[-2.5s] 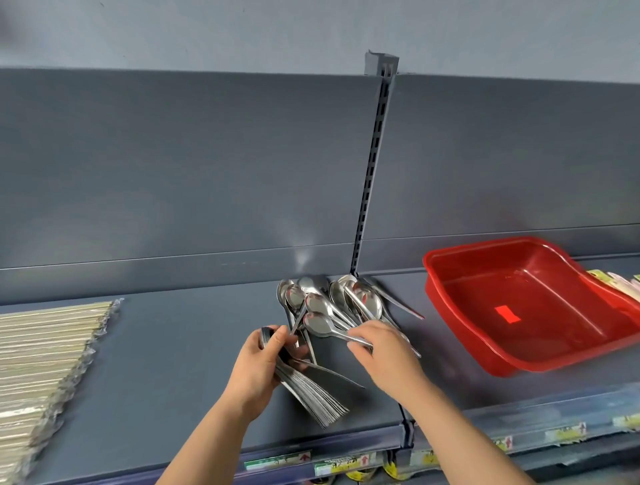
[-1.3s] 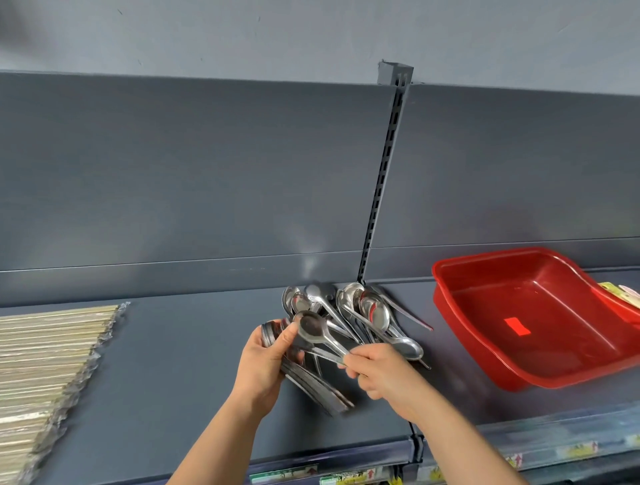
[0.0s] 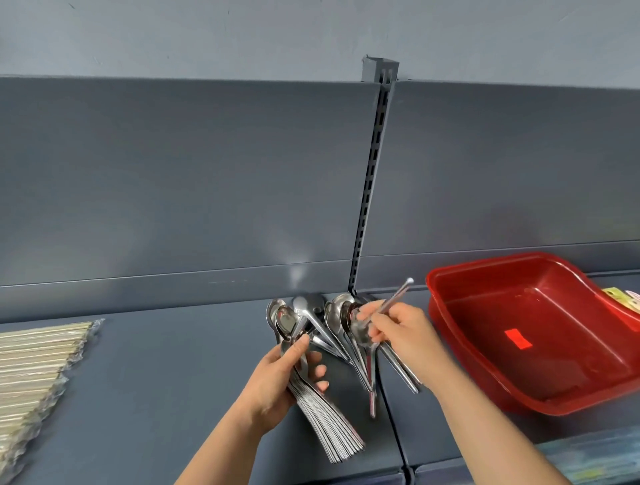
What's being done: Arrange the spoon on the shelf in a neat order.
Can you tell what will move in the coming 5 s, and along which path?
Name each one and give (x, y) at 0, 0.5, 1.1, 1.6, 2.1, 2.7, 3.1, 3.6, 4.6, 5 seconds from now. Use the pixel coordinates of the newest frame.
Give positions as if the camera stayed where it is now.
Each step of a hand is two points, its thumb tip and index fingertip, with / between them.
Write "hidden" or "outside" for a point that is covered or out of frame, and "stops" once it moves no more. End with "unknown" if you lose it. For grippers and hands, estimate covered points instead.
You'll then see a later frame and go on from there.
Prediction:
stack of nested steel spoons: (316, 407) (330, 390) (326, 419) (342, 409) (303, 407) (297, 402) (296, 382) (295, 368) (287, 373) (310, 368)
steel spoon: (380, 312) (347, 356) hidden hidden hidden hidden hidden hidden hidden hidden
steel spoon: hidden hidden (379, 348) (347, 383) hidden hidden hidden hidden hidden hidden
few steel spoons: hidden hidden (361, 344) (361, 344) (352, 337) (347, 325) (308, 343) (308, 330) (293, 346) hidden
left hand: (313, 340)/(316, 345) (316, 337)/(317, 336) (302, 364)/(307, 355) (330, 354)/(327, 352) (288, 365)/(289, 344) (288, 349)/(290, 335) (288, 326)/(286, 321) (279, 327)/(275, 318) (280, 315)/(276, 323) (297, 316)/(299, 315)
right hand: (374, 320)/(360, 318) (367, 344)/(351, 350) (395, 384)/(414, 387) (369, 394)/(347, 386) (372, 368)/(387, 374) (374, 356)/(377, 370) (345, 373)/(340, 371) (352, 344)/(338, 335) (324, 373)/(312, 359) (357, 353)/(350, 346)

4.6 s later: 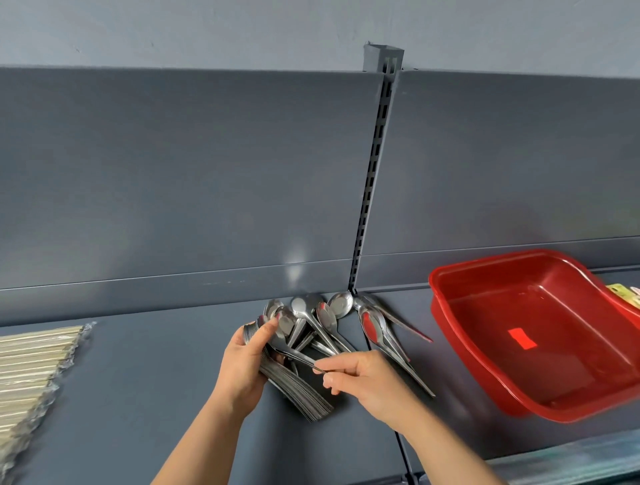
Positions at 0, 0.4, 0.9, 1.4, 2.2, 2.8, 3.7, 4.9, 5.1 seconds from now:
stack of nested steel spoons: (286, 379) (310, 373) (337, 385) (329, 387) (344, 381) (355, 355) (337, 366) (293, 401) (295, 397)
few steel spoons: (385, 342) (385, 342) (389, 336) (382, 330) (353, 362) hidden hidden hidden hidden
steel spoon: (395, 318) (395, 318) (395, 318) (395, 318) (395, 318) (395, 318) (344, 340) hidden hidden
steel spoon: (336, 332) (336, 332) (336, 332) (336, 332) (336, 332) hidden hidden (322, 328) (299, 366)
left hand: (279, 319)/(274, 326) (296, 318)/(298, 318) (328, 322)/(329, 327) (317, 323)/(317, 330) (331, 317)/(334, 328) (348, 303)/(342, 304) (318, 315)/(323, 317) (269, 345)/(271, 340) (267, 339)/(275, 337)
right hand: (324, 380)/(312, 365) (359, 358)/(351, 351) (405, 360)/(408, 370) (383, 351)/(392, 360) (366, 361)/(371, 383) (374, 336)/(371, 350) (362, 347)/(353, 348) (355, 350)/(346, 347) (329, 379)/(318, 379)

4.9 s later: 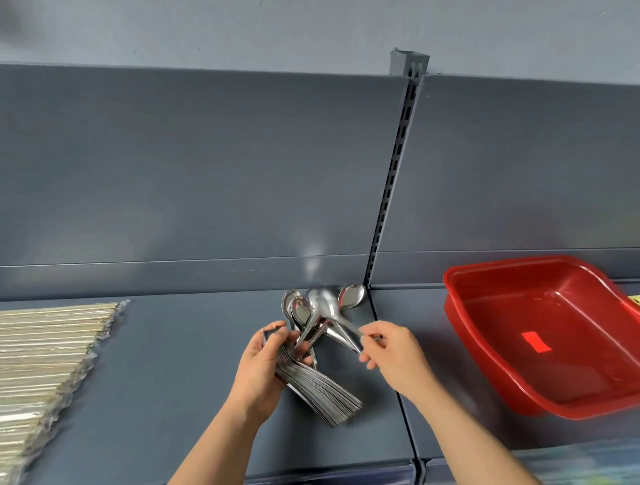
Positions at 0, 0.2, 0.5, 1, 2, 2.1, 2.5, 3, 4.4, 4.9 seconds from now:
stack of nested steel spoons: (308, 382) (311, 379) (301, 378) (289, 380) (287, 365) (290, 364) (299, 360) (294, 355) (286, 360) (302, 361)
steel spoon: (338, 317) (315, 351) hidden hidden hidden hidden hidden hidden hidden hidden
steel spoon: (347, 299) (347, 299) (347, 299) (347, 299) (348, 304) (351, 306) (310, 341) hidden hidden hidden
steel spoon: hidden hidden hidden (318, 309) (318, 309) (318, 309) (318, 309) (318, 309) (331, 308) (305, 330)
left hand: (288, 328)/(290, 325) (286, 323)/(294, 322) (286, 328)/(282, 323) (271, 326)/(273, 323) (277, 319)/(277, 312) (278, 317)/(280, 310) (288, 312)/(291, 304) (280, 306)/(280, 308) (274, 311)/(273, 308) (288, 309)/(292, 309)
right hand: (368, 340)/(360, 337) (343, 364)/(333, 363) (336, 351)/(323, 348) (347, 330)/(340, 333) (337, 316)/(347, 320) (348, 317)/(348, 327) (325, 339)/(325, 353) (307, 347)/(287, 349) (330, 317)/(341, 325) (317, 339)/(309, 333)

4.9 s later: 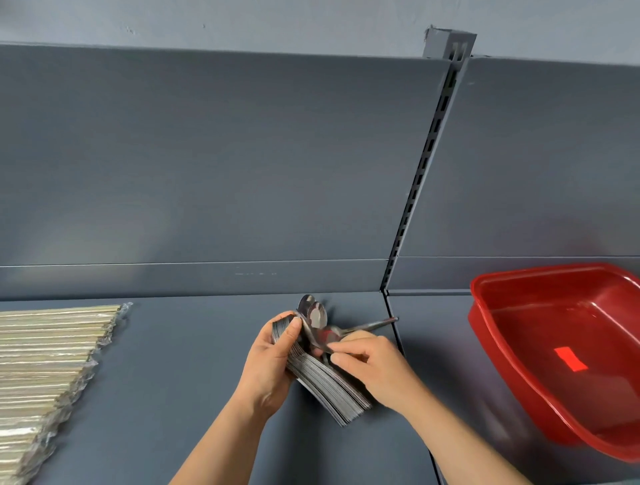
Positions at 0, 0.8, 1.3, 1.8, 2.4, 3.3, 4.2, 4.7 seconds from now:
stack of nested steel spoons: (316, 377) (303, 385) (310, 389) (292, 398) (289, 395) (279, 409) (304, 443) (309, 440)
steel spoon: (352, 330) (346, 323) (313, 366) hidden hidden hidden hidden hidden
steel spoon: (319, 320) (319, 320) (319, 320) (321, 343) (282, 396) hidden hidden hidden
left hand: (302, 321)/(305, 318) (285, 334)/(283, 326) (297, 338)/(291, 327) (267, 345)/(271, 333) (274, 343)/(269, 332) (276, 353)/(274, 334) (317, 378)/(309, 361) (304, 376)/(303, 347)
right hand: (332, 354)/(323, 346) (362, 329)/(359, 332) (326, 370)/(305, 360) (348, 347)/(350, 356) (310, 383)/(295, 385) (308, 409)/(304, 416) (311, 440)/(305, 410) (313, 432)/(308, 413)

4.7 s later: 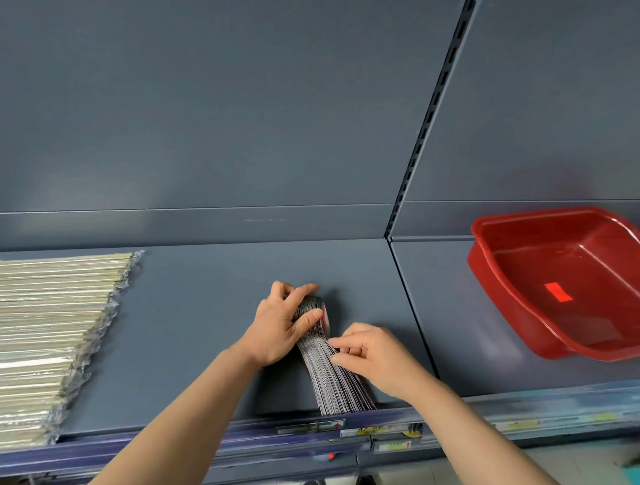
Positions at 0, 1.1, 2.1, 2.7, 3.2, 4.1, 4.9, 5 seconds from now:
left hand: (319, 308)/(316, 285) (294, 304)/(287, 296) (316, 269)/(320, 269) (293, 296)/(286, 291) (268, 316)/(273, 311) (308, 317)/(296, 300) stops
right hand: (329, 355)/(323, 340) (342, 340)/(335, 332) (337, 298)/(333, 301) (370, 313)/(382, 318) (378, 322)/(372, 324) (340, 345)/(338, 330) (322, 328)/(342, 284) (317, 325)/(332, 287)

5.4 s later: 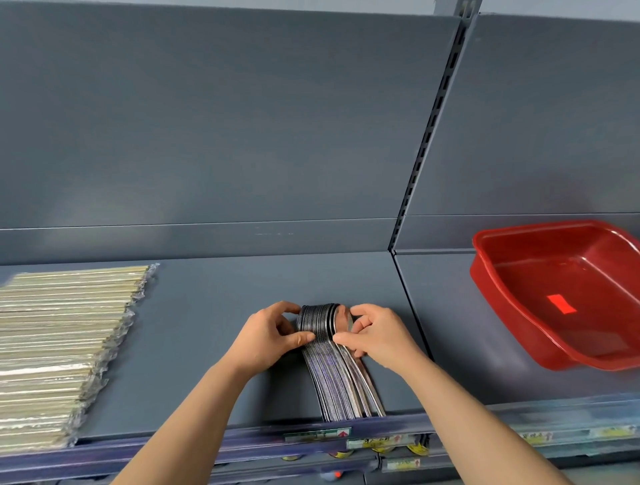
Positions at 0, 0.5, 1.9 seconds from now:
left hand: (313, 334)/(301, 309) (308, 336)/(295, 312) (281, 326)/(285, 348)
right hand: (333, 339)/(345, 313) (351, 344)/(364, 331) (362, 349)/(360, 344)

